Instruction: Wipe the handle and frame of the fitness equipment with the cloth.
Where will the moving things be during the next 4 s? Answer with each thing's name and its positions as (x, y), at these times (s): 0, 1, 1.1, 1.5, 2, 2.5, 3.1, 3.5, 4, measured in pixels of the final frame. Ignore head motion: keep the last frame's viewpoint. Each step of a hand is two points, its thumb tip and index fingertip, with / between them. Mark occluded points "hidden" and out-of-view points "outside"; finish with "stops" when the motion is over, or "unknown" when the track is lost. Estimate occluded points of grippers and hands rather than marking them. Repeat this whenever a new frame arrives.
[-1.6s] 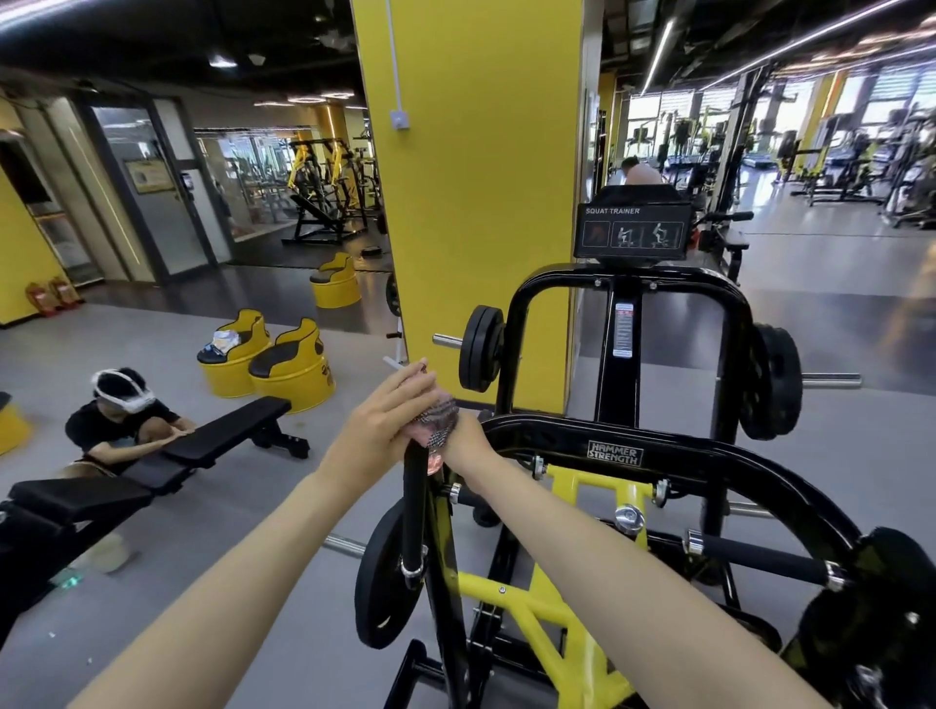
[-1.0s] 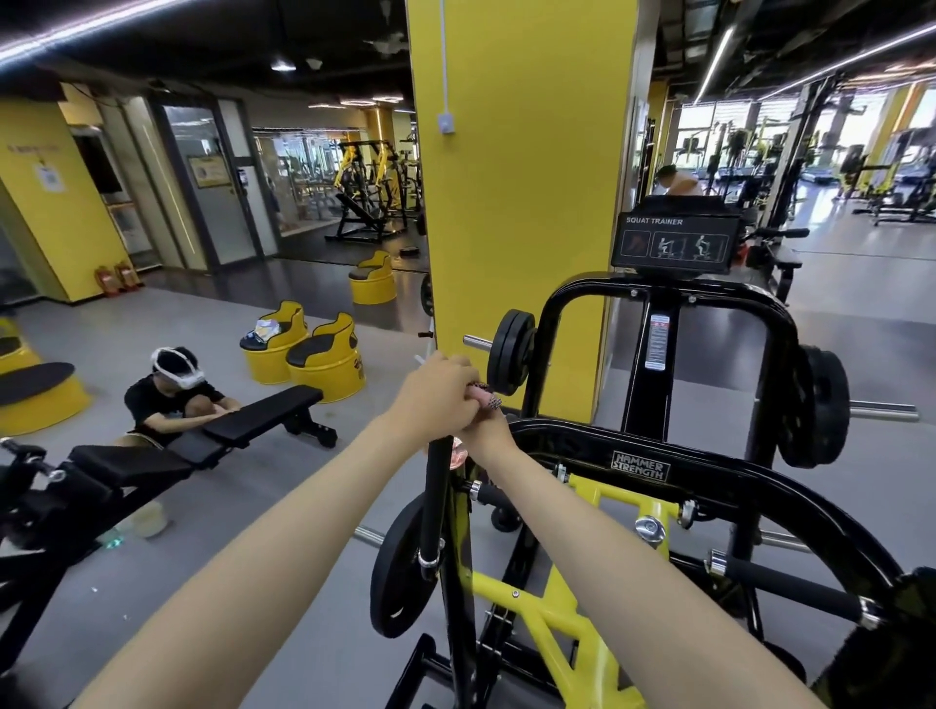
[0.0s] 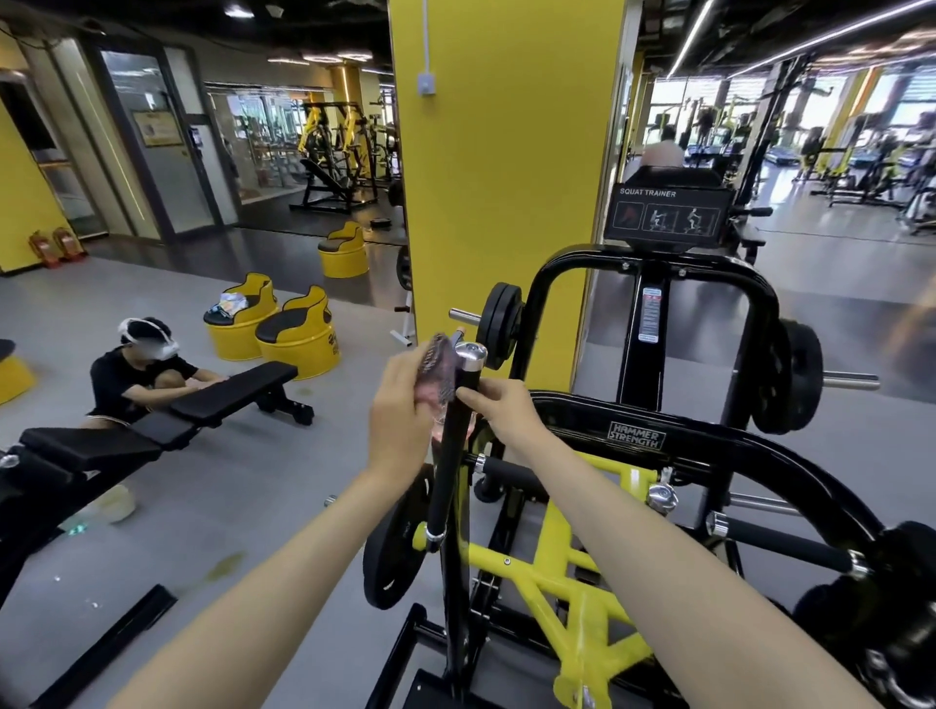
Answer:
pink and gray cloth: (434, 380) (436, 347) (451, 364) (438, 417) (412, 543) (432, 534) (443, 423) (456, 368) (474, 374)
left hand: (422, 382)/(428, 345) (428, 355)/(425, 334) (443, 351)/(444, 344) (433, 419)/(444, 412) (413, 512)/(418, 521) (418, 503)/(434, 501) (440, 404)/(449, 405) (451, 362)/(454, 348) (468, 400)/(482, 384)
right hand: (458, 391)/(452, 393) (461, 411)/(457, 385) (457, 410)/(458, 385) (444, 403)/(459, 387) (452, 402)/(464, 386) (454, 404)/(463, 384) (448, 401)/(458, 387) (490, 347)/(468, 370) (499, 337)/(467, 368)

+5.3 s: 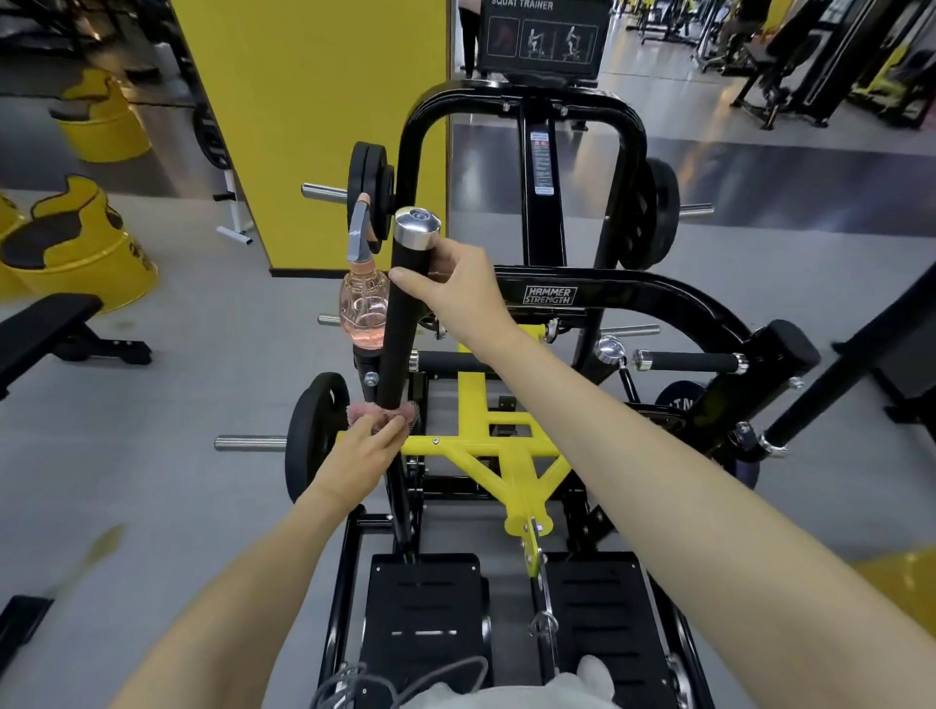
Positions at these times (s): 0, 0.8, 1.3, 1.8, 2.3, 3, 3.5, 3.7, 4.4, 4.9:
pink and gray cloth: (383, 415) (384, 465) (394, 430) (407, 383) (374, 229) (469, 231) (437, 280) (430, 324) (405, 422) (395, 454)
left hand: (363, 452)/(395, 414) (355, 446)/(378, 454) unknown
right hand: (395, 274)/(400, 255) (397, 272)/(402, 252) (396, 274)/(400, 251) (395, 271)/(398, 249) (468, 218)/(425, 253) (462, 208)/(472, 202) (430, 250)/(419, 233) (423, 294)/(409, 286) (411, 407)/(402, 412) (406, 435)/(399, 452)

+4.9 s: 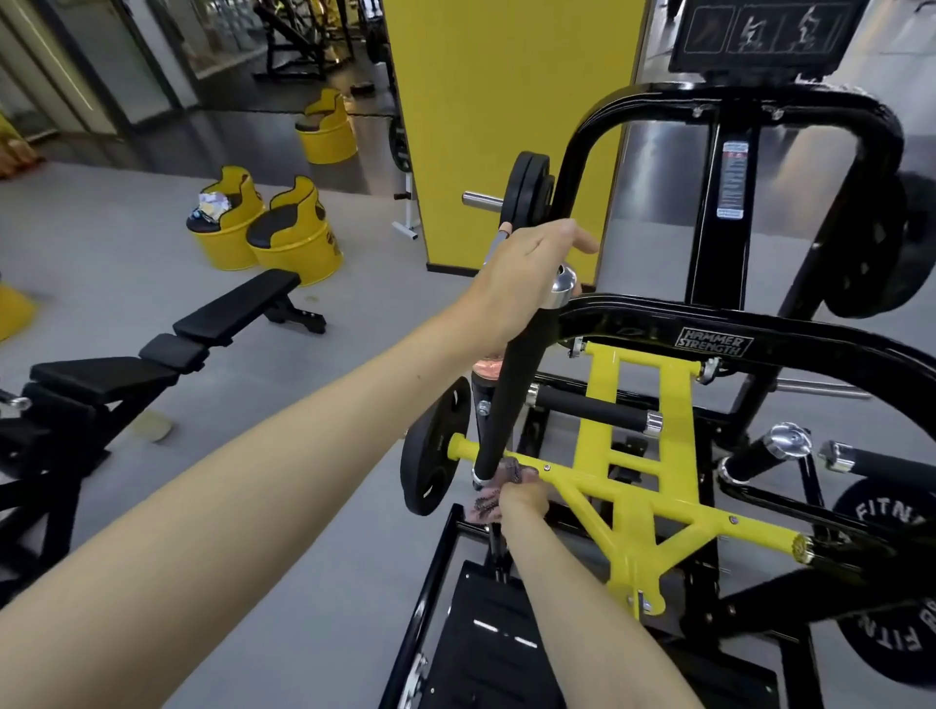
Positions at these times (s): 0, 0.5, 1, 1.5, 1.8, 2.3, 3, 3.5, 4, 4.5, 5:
pink and gray cloth: (494, 490) (499, 467) (558, 367) (587, 298) (561, 350) (484, 400) (500, 465) (474, 466) (476, 473) (484, 459) (467, 465)
left hand: (559, 229)/(597, 257) (556, 230)/(593, 260) (569, 226)/(591, 244) (565, 192)/(582, 213) (518, 292)/(532, 299) (470, 401)/(502, 393) (473, 464)/(481, 456) (466, 485)/(487, 465) (466, 471)/(483, 473) (467, 481)/(486, 466) (467, 496)/(476, 454)
right hand: (510, 472)/(499, 489) (509, 462)/(500, 454) (561, 350)/(556, 330) (569, 259)/(541, 237) (545, 316)/(518, 322) (545, 421)/(511, 407) (475, 481)/(487, 468) (472, 462)/(477, 455) (476, 459)/(479, 455) (473, 458)/(473, 451) (475, 457)/(483, 451)

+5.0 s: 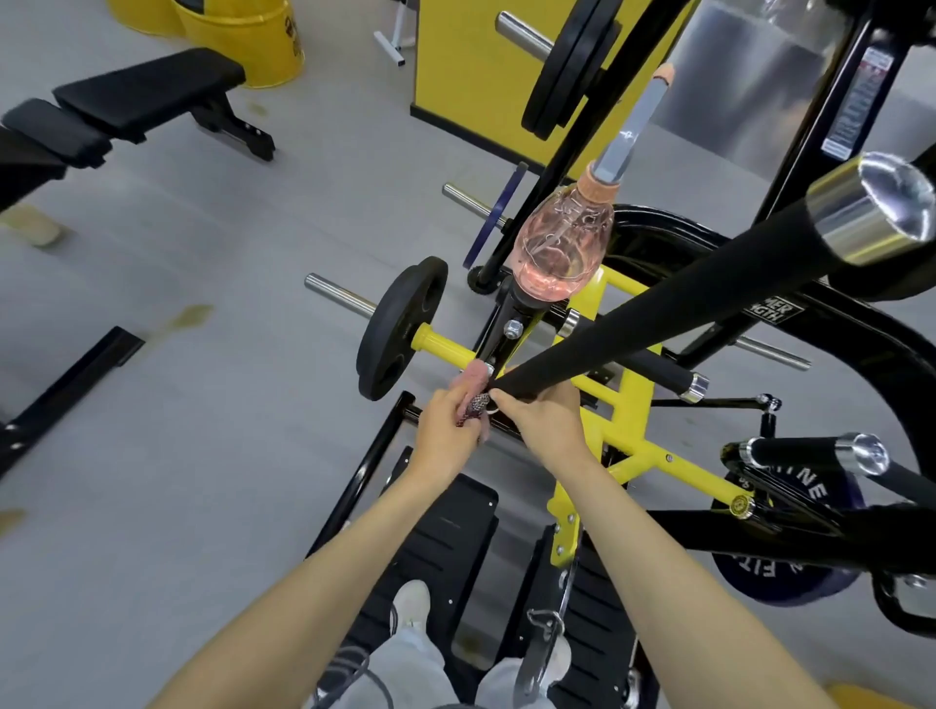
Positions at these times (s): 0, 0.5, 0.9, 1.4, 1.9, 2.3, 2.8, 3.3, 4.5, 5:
pink and gray cloth: (471, 390) (452, 405) (456, 395) (462, 381) (476, 417) (486, 436) (512, 453) (504, 388) (546, 428) (595, 399)
left hand: (466, 426)/(484, 380) (467, 399)/(477, 402) (450, 379)/(495, 383) (461, 390)/(470, 393) (469, 424)/(461, 410) (477, 424)/(502, 422) (492, 439)/(507, 438) (455, 414)/(458, 390) (457, 376)/(463, 350) (675, 200)/(609, 179)
right hand: (492, 389)/(501, 384) (493, 391)/(503, 382) (491, 391)/(497, 380) (490, 392)/(500, 384) (491, 394)/(503, 385) (492, 390)/(505, 379) (505, 444)/(508, 445) (512, 385)/(509, 385) (549, 434)/(561, 426) (606, 418)/(601, 391)

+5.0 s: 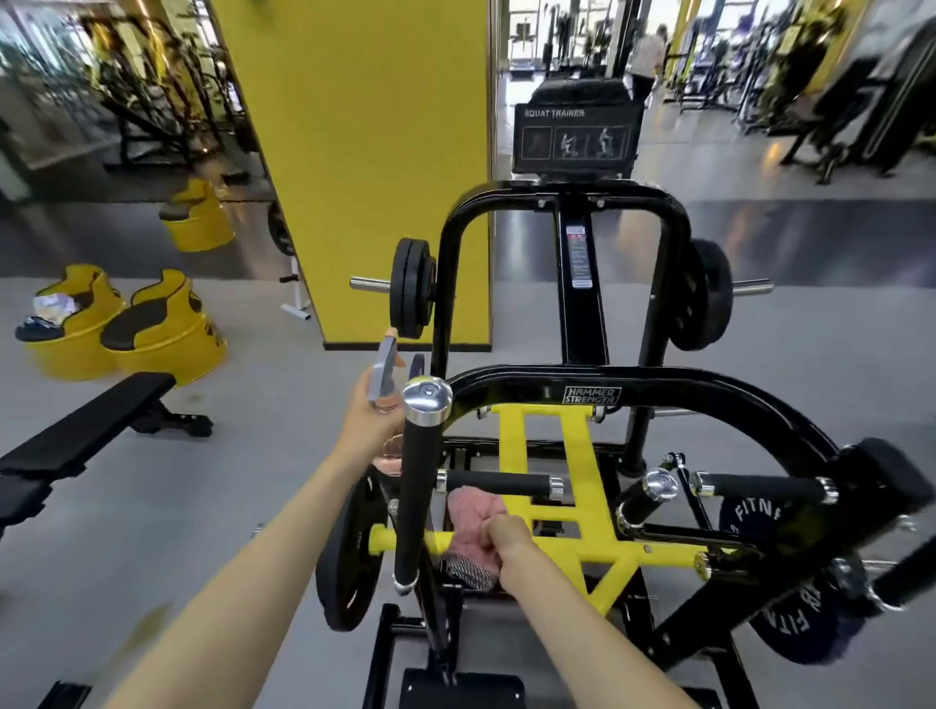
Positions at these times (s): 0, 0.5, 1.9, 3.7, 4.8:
pink and gray cloth: (474, 534) (493, 559) (561, 579) (602, 561) (505, 520)
pink spray bottle: (388, 436) (351, 461) (519, 584) (520, 604) (350, 488)
left hand: (429, 389)/(401, 385) (366, 420)/(358, 415) (517, 523)/(503, 516) (546, 545)/(543, 535) (358, 438)/(340, 412)
right hand: (487, 545)/(478, 525) (509, 571)/(497, 558) (533, 558)/(541, 552) (576, 552)/(582, 541) (476, 521)/(479, 516)

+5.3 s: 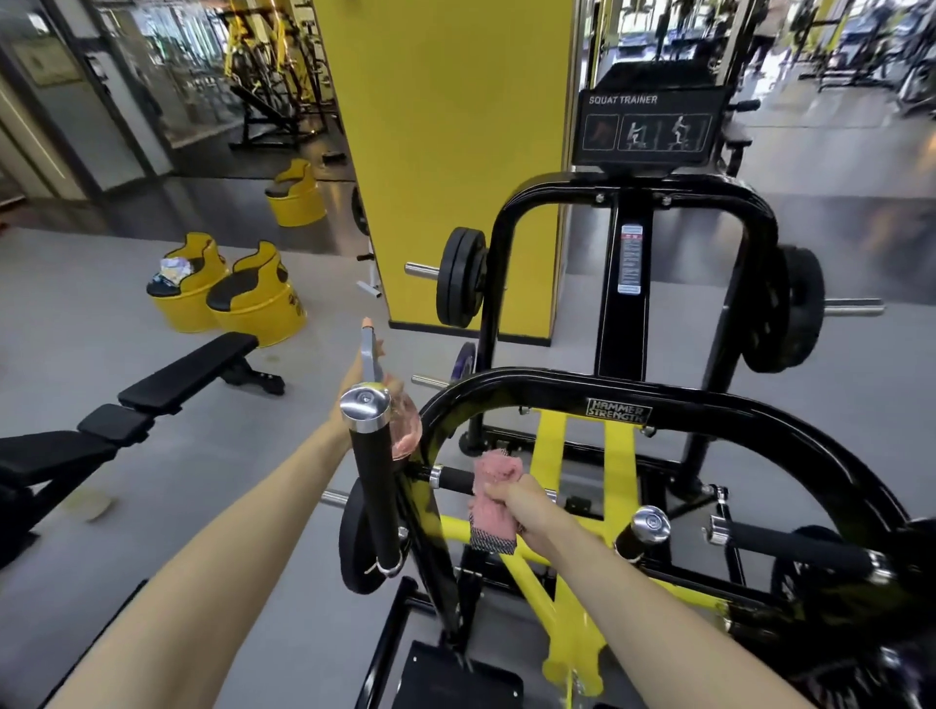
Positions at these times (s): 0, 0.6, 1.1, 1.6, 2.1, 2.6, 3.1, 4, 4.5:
pink and gray cloth: (494, 498) (491, 511) (492, 560) (517, 534) (575, 517) (562, 512) (540, 494) (562, 501) (478, 475)
pink spray bottle: (361, 447) (397, 418) stops
right hand: (484, 493)/(479, 485) (485, 501)/(486, 497) (490, 569)/(476, 531) (541, 558)/(508, 529) (567, 554)/(563, 521) (574, 544)/(583, 519) (581, 538)/(589, 519) (567, 528)/(556, 512) (555, 511)/(546, 504)

